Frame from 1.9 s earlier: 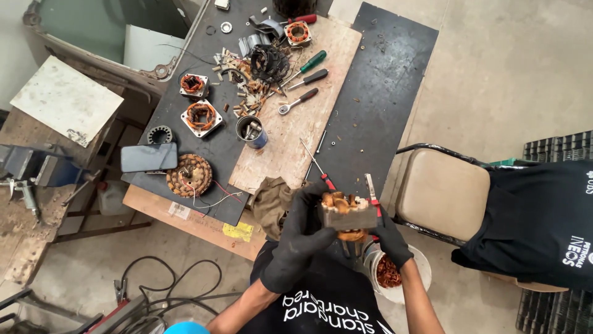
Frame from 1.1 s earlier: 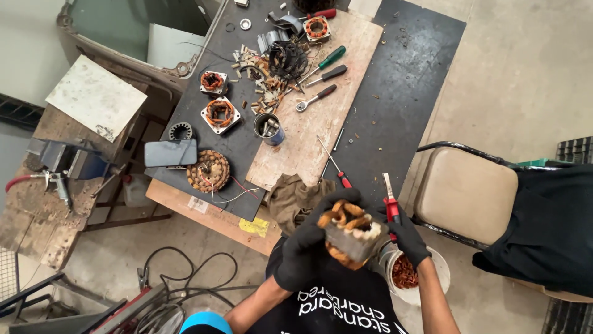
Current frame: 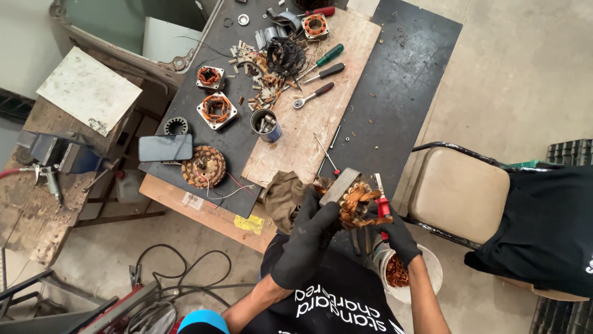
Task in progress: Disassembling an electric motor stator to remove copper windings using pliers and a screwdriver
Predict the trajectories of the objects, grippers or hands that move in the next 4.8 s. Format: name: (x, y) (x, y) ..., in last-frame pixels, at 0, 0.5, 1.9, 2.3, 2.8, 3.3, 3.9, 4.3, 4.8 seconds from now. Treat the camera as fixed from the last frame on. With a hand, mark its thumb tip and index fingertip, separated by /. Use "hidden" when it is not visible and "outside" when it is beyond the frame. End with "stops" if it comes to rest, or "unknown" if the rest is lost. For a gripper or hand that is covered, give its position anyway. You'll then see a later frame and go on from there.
motor stator with loose copper windings: (350, 198) (357, 208) (349, 217) (350, 208) (384, 245) (378, 290) (387, 319) outside outside
red-handled combination pliers: (383, 203) (381, 190) (374, 175) (370, 171) (371, 176) stops
left hand: (336, 208)/(331, 185) (363, 244)/(337, 215) (361, 232)/(319, 175) (334, 202)/(335, 184) (360, 235)/(372, 214) (375, 277)/(386, 272) outside/(363, 280) outside outside
right hand: (376, 223)/(372, 203) (375, 222)/(375, 202) (370, 189)/(384, 172) (375, 180)/(376, 169) (401, 225)/(372, 220) (386, 269)/(371, 254) outside/(402, 303) outside outside

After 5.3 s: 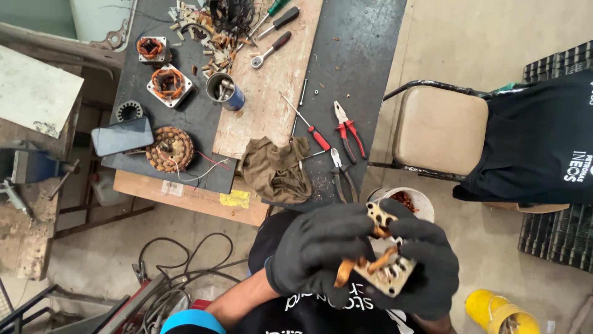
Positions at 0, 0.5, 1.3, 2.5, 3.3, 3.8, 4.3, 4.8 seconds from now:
motor stator with loose copper windings: (382, 254) (309, 190) (336, 191) (362, 202) (362, 195) stops
black-handled cutting pliers: (339, 169) (339, 169) (368, 187) (402, 228) (391, 210) (386, 187) (341, 155) (300, 108)
red-handled screwdriver: (306, 122) (306, 122) (306, 122) (306, 122) (306, 122) (306, 122) (306, 122) (292, 104)
long steel bolt: (315, 154) (315, 154) (315, 154) (315, 154) (315, 154) (315, 154) (301, 153) (286, 151)
left hand: (337, 297)/(359, 240) (317, 211)/(307, 177) (343, 209)/(332, 173) (373, 206)/(349, 193) (372, 210)/(348, 187) (344, 215)/(317, 188) (318, 155)/(316, 145) (287, 146)/(284, 143)
right hand: (370, 289)/(402, 252) (355, 188)/(345, 160) (356, 211)/(370, 194) (405, 250)/(412, 231) (398, 232)/(398, 216) (393, 206)/(391, 193) (337, 148)/(340, 146) (293, 124)/(311, 105)

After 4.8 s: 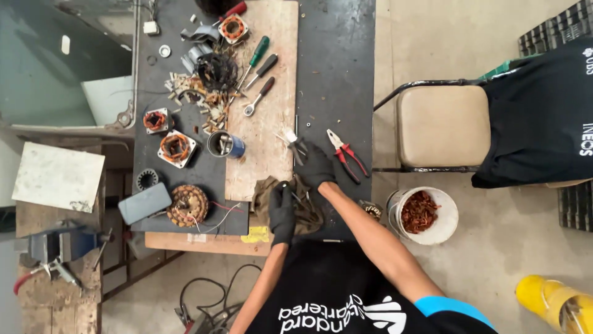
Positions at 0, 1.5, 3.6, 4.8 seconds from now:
red-handled combination pliers: (344, 151) (383, 227) (377, 272) (384, 265)
black-handled cutting pliers: (296, 146) (286, 159) stops
red-handled screwdriver: (287, 144) (306, 159) stops
long steel bolt: (290, 191) (380, 218) (381, 237) (381, 231)
left hand: (289, 187)/(286, 184) (380, 224)/(389, 215) (369, 225)/(368, 219) (374, 226)/(378, 223)
right hand: (291, 165)/(304, 142) (373, 231)/(377, 223) (362, 271)/(374, 270) (369, 261)/(382, 261)

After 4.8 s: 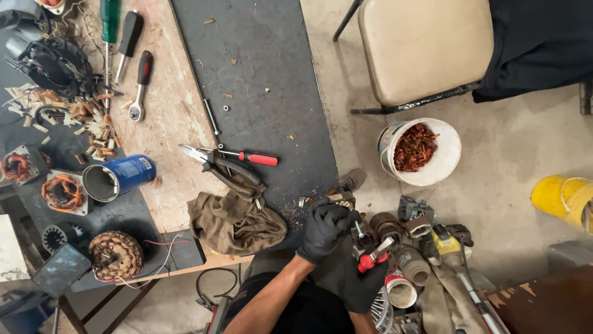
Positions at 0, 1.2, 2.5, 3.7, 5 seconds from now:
red-handled combination pliers: (372, 258) (380, 249) (404, 244) (372, 205) (365, 206)
long steel bolt: (358, 228) (363, 223) (367, 203) (311, 180) (321, 182)
left hand: (348, 222)/(352, 218) (354, 215)/(357, 210) (360, 201)/(353, 196) (322, 188)/(323, 192) (331, 187)/(329, 186)
right hand: (353, 259)/(369, 254) (358, 253)/(377, 250) (382, 245)/(402, 234) (353, 216)/(365, 201) (347, 216)/(358, 201)

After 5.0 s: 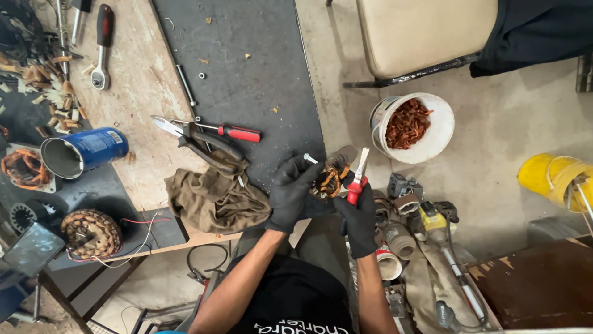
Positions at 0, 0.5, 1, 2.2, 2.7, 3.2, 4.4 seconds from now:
red-handled combination pliers: (356, 185) (355, 185) (353, 186) (393, 200) (376, 205) (387, 211) (360, 189)
long steel bolt: (310, 160) (318, 165) (343, 174) (302, 157) (334, 181) (343, 174) (270, 134)
left hand: (321, 165)/(319, 164) (329, 169)/(326, 168) (336, 182)/(336, 167) (313, 164)/(310, 171) (331, 182)/(333, 167) (335, 182)/(339, 165) (282, 141)/(273, 146)
right hand: (337, 195)/(349, 179) (336, 194)/(348, 178) (337, 197)/(353, 179) (371, 212)/(384, 193) (358, 211)/(372, 204) (355, 218)/(365, 214) (339, 201)/(348, 190)

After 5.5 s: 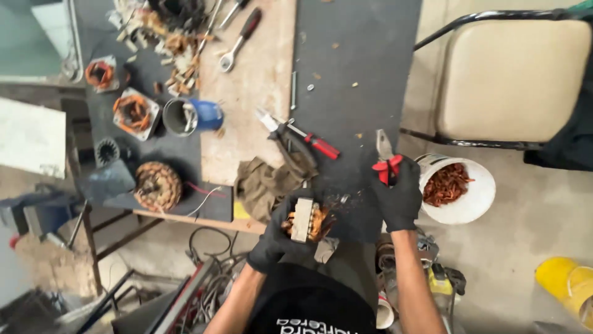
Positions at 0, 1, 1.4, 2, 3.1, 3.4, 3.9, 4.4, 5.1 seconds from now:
motor stator with loose copper windings: (305, 221) (315, 238) (314, 237) (315, 220) (328, 233) (367, 243) (377, 241) (375, 240) (381, 243)
red-handled combination pliers: (386, 163) (350, 158) stops
red-handled screwdriver: (306, 136) (306, 136) (306, 136) (306, 136) (386, 194) (411, 233) (419, 223) (414, 222) (424, 233)
left hand: (310, 210)/(296, 182) (298, 240)/(279, 210) (303, 241)/(284, 209) (326, 234)/(304, 199) (337, 253)/(319, 215) (373, 266)/(368, 227) (391, 261)/(388, 219) stops
right hand: (371, 174)/(393, 160) (338, 175)/(365, 158) (342, 181)/(353, 172) (337, 189)/(342, 181) (371, 209)/(375, 192) (380, 239)/(384, 231) (391, 234)/(392, 226) (393, 227)/(391, 231) (404, 237)/(407, 247)

